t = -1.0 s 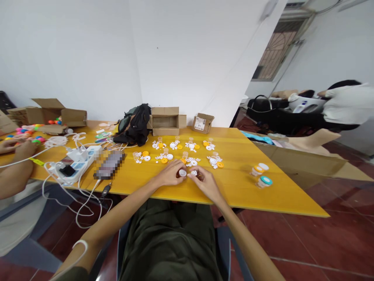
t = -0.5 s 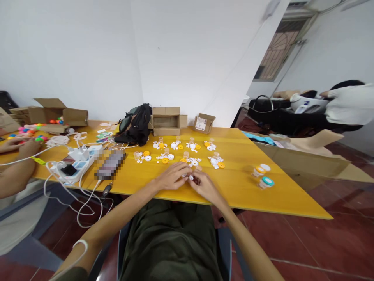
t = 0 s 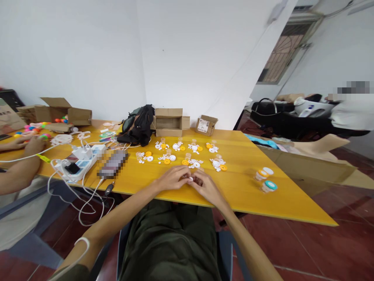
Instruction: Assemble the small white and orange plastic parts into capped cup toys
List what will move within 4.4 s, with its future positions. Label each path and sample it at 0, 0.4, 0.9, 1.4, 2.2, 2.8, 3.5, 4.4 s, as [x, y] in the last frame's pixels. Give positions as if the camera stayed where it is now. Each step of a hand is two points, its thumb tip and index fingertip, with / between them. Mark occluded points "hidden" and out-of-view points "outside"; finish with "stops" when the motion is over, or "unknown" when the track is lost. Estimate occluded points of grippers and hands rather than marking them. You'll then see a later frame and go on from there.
small white plastic gear: [191, 179] [193, 178] [193, 176] [192, 175] [194, 177] [195, 180] [197, 179] [203, 181]
left hand: [192, 179]/[188, 181] [190, 177]/[189, 178] [190, 176]/[192, 176] [190, 176]/[193, 176] [192, 177]/[196, 177] [196, 181]/[200, 180] [198, 181]/[204, 179] [202, 184]/[205, 180]
right hand: [186, 179]/[191, 185] [188, 179]/[189, 180] [190, 175]/[192, 182] [193, 173]/[194, 184] [192, 177]/[196, 188] [193, 177]/[195, 189] [196, 177]/[197, 190] [200, 174]/[201, 191]

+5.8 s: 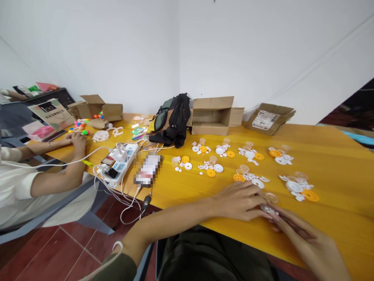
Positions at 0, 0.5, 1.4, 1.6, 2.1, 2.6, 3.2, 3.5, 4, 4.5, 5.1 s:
white round plastic disc: hidden hidden hidden hidden hidden hidden hidden [233, 188] [240, 187] [250, 195] [249, 191]
small white plastic gear: [268, 210] [265, 208] [259, 203] [258, 201] [257, 199] [264, 199] [262, 199] hidden hidden hidden hidden
left hand: [270, 218]/[265, 203] [268, 215]/[262, 202] [258, 205]/[258, 203] [258, 205]/[256, 202] [257, 203]/[253, 200] [251, 196]/[251, 197] [249, 196]/[249, 197] [240, 195]/[244, 190] [247, 196]/[248, 188] [259, 208]/[260, 192] [257, 201]/[257, 190]

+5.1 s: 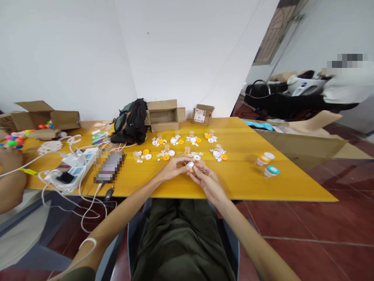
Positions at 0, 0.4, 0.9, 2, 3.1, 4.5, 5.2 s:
orange round plastic cap: [190, 169] [187, 174] [195, 180] [193, 177] [194, 177] [197, 174] [196, 172]
left hand: [193, 168]/[196, 164] [190, 162]/[193, 161] [189, 171]/[194, 167] [192, 176]/[193, 179] [191, 174]/[192, 177] [195, 177]/[199, 179] [194, 177]/[199, 180]
right hand: [193, 168]/[193, 166] [189, 173]/[190, 172] [197, 178]/[196, 177] [195, 174]/[194, 174] [195, 175]/[195, 175] [197, 175]/[196, 172] [200, 173]/[197, 172]

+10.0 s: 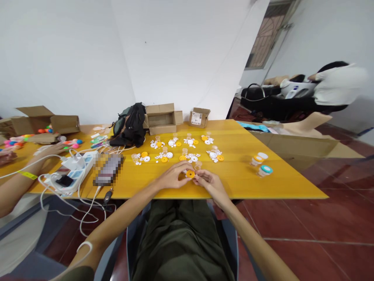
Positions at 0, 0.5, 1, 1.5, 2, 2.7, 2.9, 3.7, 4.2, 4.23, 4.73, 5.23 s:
orange round plastic cap: [191, 174] [179, 175] [182, 176] hidden hidden [181, 175] [181, 175] hidden hidden hidden hidden hidden
left hand: [190, 179]/[195, 174] [178, 179]/[183, 176] [190, 178]/[192, 177] [192, 179]/[193, 181] [192, 179]/[191, 183] [189, 175]/[188, 179] stops
right hand: [195, 176]/[194, 176] [196, 175]/[194, 175] [193, 177]/[192, 177] [190, 180]/[192, 181] [190, 180]/[192, 181] [191, 178]/[194, 179] [190, 179]/[193, 180] [191, 181]/[191, 185] [209, 172]/[209, 177] [210, 172]/[210, 177] [212, 169]/[218, 158] [202, 155]/[204, 149]

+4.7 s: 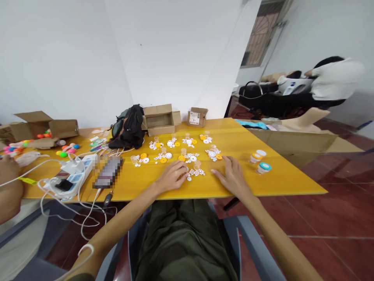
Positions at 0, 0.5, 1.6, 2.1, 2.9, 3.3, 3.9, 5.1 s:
bunch of white and orange parts with clear cup: [213, 153] [214, 153] [224, 142] [224, 136] stops
left hand: [187, 174]/[188, 178] [188, 174]/[187, 179] [188, 176]/[187, 180] [188, 176]/[186, 180] [187, 175]/[187, 179] [187, 175]/[187, 179] [186, 175]/[187, 179] [178, 164]/[181, 164]
right hand: [212, 168]/[218, 157] [201, 154]/[203, 148] [216, 142]/[218, 141] [214, 137]/[216, 133] [214, 140]/[218, 136] [215, 152]/[212, 155] [222, 141]/[217, 142] [187, 160]/[183, 147]

